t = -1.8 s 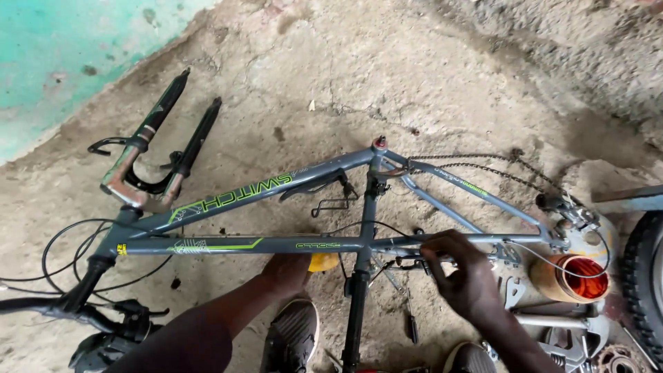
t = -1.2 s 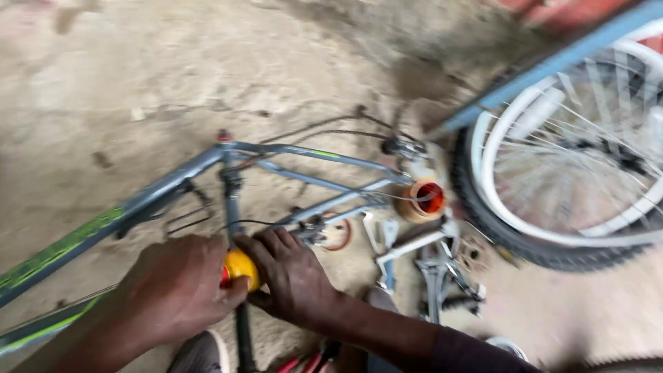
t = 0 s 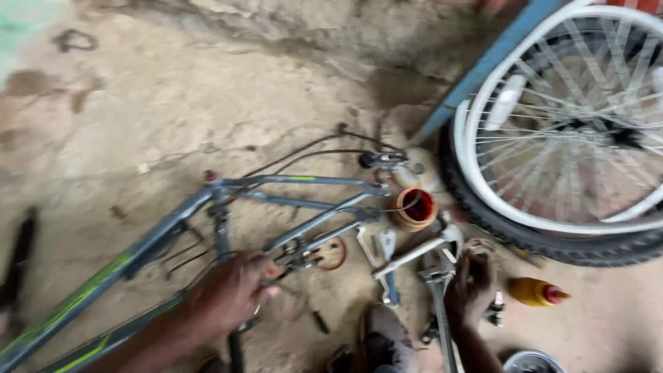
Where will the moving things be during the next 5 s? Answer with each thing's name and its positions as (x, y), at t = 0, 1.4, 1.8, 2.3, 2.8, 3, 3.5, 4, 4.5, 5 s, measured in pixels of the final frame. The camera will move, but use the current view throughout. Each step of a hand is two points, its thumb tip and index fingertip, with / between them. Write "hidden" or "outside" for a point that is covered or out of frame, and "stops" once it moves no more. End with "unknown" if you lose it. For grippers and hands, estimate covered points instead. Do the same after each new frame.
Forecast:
grey bicycle frame with green lettering: (224, 254) (224, 254) (212, 254) (206, 253) (210, 260) (206, 273) (207, 272) (187, 264) stops
small orange dish of bolts: (328, 253) (328, 253) (328, 253) (328, 253) (328, 253) (328, 253) (328, 253) (318, 258) (365, 237) (366, 234)
thin black gear cable: (378, 202) (378, 202) (378, 202) (378, 202) (378, 202) (378, 202) (378, 202) (378, 202) (378, 202) (366, 212)
left hand: (273, 292)/(273, 274) (190, 274)/(187, 270) (291, 239)/(297, 225) (292, 244)/(291, 235) (292, 249)/(295, 234) (295, 255)/(296, 246) (285, 260)/(300, 241) (267, 236)/(272, 232) (274, 243)/(275, 235) (284, 248)/(281, 232)
right hand: (465, 263)/(466, 262) (324, 236)/(322, 222) (305, 248)/(300, 228) (311, 230)/(316, 212) (368, 179)/(396, 169) (382, 170)/(403, 191) (394, 169)/(400, 190) (317, 289)/(329, 248) (360, 250)/(380, 221) (376, 170)/(389, 191)

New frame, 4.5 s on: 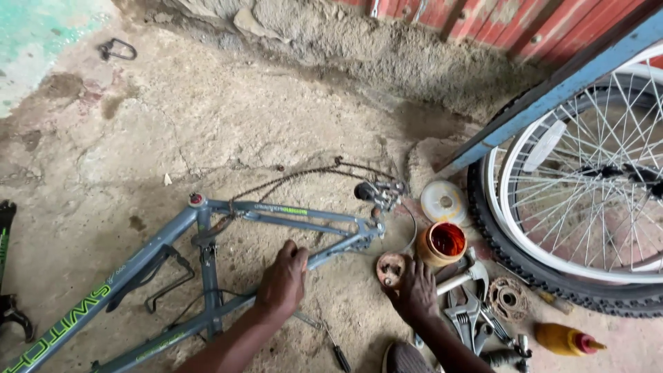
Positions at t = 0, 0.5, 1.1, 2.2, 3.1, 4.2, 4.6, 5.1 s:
thin black gear cable: (412, 238) (402, 248) (402, 236) (402, 247) (398, 251) (398, 259) stops
left hand: (298, 267)/(300, 259) (308, 274)/(307, 257) (314, 274)/(310, 258) (318, 262)/(313, 255) (365, 248)/(376, 255) (350, 253)/(363, 259) (357, 256)/(368, 261) (339, 246)/(353, 249)
right hand: (383, 283)/(406, 255) (408, 203)/(418, 225) (361, 182)/(366, 203) (365, 186)/(374, 201) (361, 185)/(380, 198) (363, 186)/(385, 197) (364, 187)/(386, 197) (364, 185)/(376, 207)

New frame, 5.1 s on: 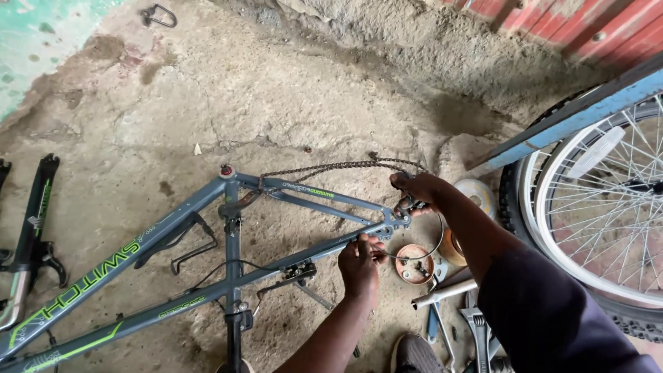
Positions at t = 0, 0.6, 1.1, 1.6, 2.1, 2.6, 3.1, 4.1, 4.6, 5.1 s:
thin black gear cable: (427, 254) (425, 255) (423, 255) (425, 255) (426, 248) (422, 246) (418, 242) (419, 248) (415, 243) (417, 269)
left hand: (362, 235)/(375, 239) (364, 235)/(375, 239) (363, 236)/(374, 239) (363, 238)/(375, 240) (364, 237)/(376, 241) (362, 234)/(375, 239) (360, 239)/(376, 242) (266, 274)/(269, 258) (259, 283)/(260, 277) (330, 305)/(323, 301)
right hand: (392, 175)/(402, 199) (395, 172)/(396, 189) (394, 170)/(398, 196) (406, 172)/(407, 192) (383, 176)/(399, 184) (382, 174)/(388, 163) (377, 178)/(383, 158) (336, 269)/(338, 261) (323, 267)/(329, 267) (450, 215)/(439, 218)

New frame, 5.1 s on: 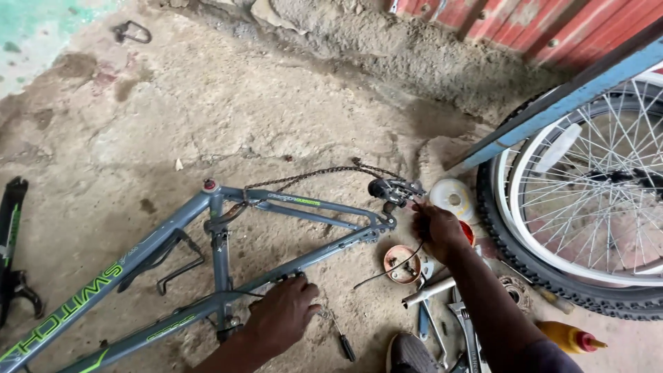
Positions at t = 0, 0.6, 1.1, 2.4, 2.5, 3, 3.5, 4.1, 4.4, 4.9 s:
grey bicycle frame with green lettering: (221, 263) (213, 263) (214, 271) (201, 254) (197, 251) (199, 258) (208, 246) (205, 257) (211, 233) (212, 240)
thin black gear cable: (401, 264) (388, 284) (388, 298) (373, 275) (361, 290) (332, 317) (340, 299) (376, 243) stops
left hand: (318, 308)/(311, 305) (340, 316)/(334, 311) (350, 290)/(349, 270) (340, 215)/(335, 188) (341, 214)/(336, 187) (345, 219)/(337, 188) (228, 263)/(242, 251) (130, 323)/(149, 302) (130, 323)/(132, 310) (174, 307)/(164, 295)
right hand: (427, 208)/(417, 212) (416, 219)/(406, 223) (419, 239)/(407, 244) (398, 226)/(388, 233) (389, 247)/(377, 256) (366, 287)/(351, 295) (360, 284)/(371, 287) (249, 261)/(250, 251) (223, 269)/(242, 264) (206, 268)/(223, 265)

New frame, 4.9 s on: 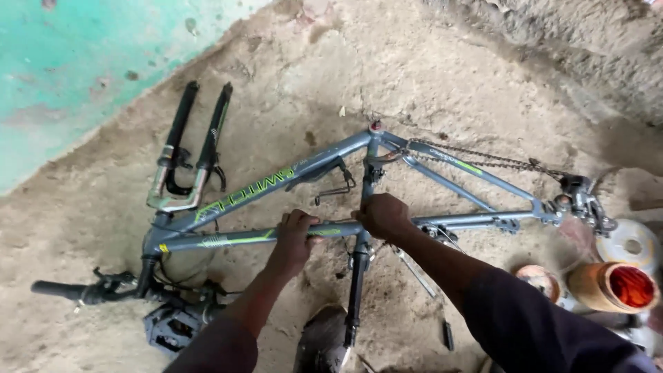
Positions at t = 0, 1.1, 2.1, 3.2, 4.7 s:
thin black gear cable: (576, 273) (576, 273) hidden (576, 293) (633, 321)
left hand: (326, 237)/(320, 223) (361, 224)/(358, 222) (387, 207)/(382, 218) (386, 309)/(381, 304) (412, 302)/(401, 312)
right hand: (358, 218)/(368, 222) (413, 220)/(409, 224) (452, 225)/(457, 222) (457, 301)/(462, 313) (535, 278)/(537, 272)

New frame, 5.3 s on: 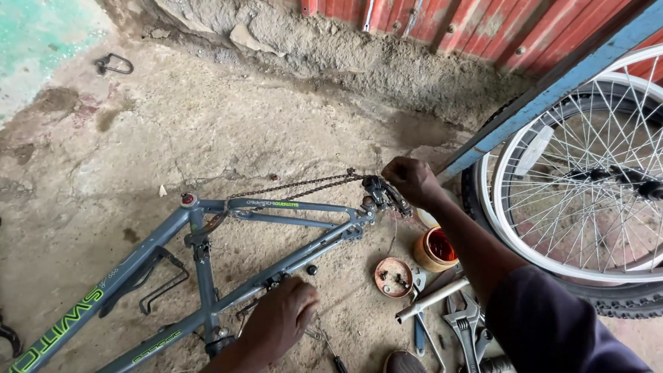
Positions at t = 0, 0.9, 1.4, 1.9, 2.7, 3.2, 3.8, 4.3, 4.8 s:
left hand: (314, 304)/(310, 301) (302, 274)/(290, 260) stops
right hand: (383, 174)/(389, 177) (386, 179)/(387, 182) (378, 174)/(382, 178) (368, 182)/(371, 189) (386, 171)/(386, 174) (386, 184)/(392, 184) (375, 173)/(378, 168) (397, 171)/(395, 174) (372, 195)/(373, 193)

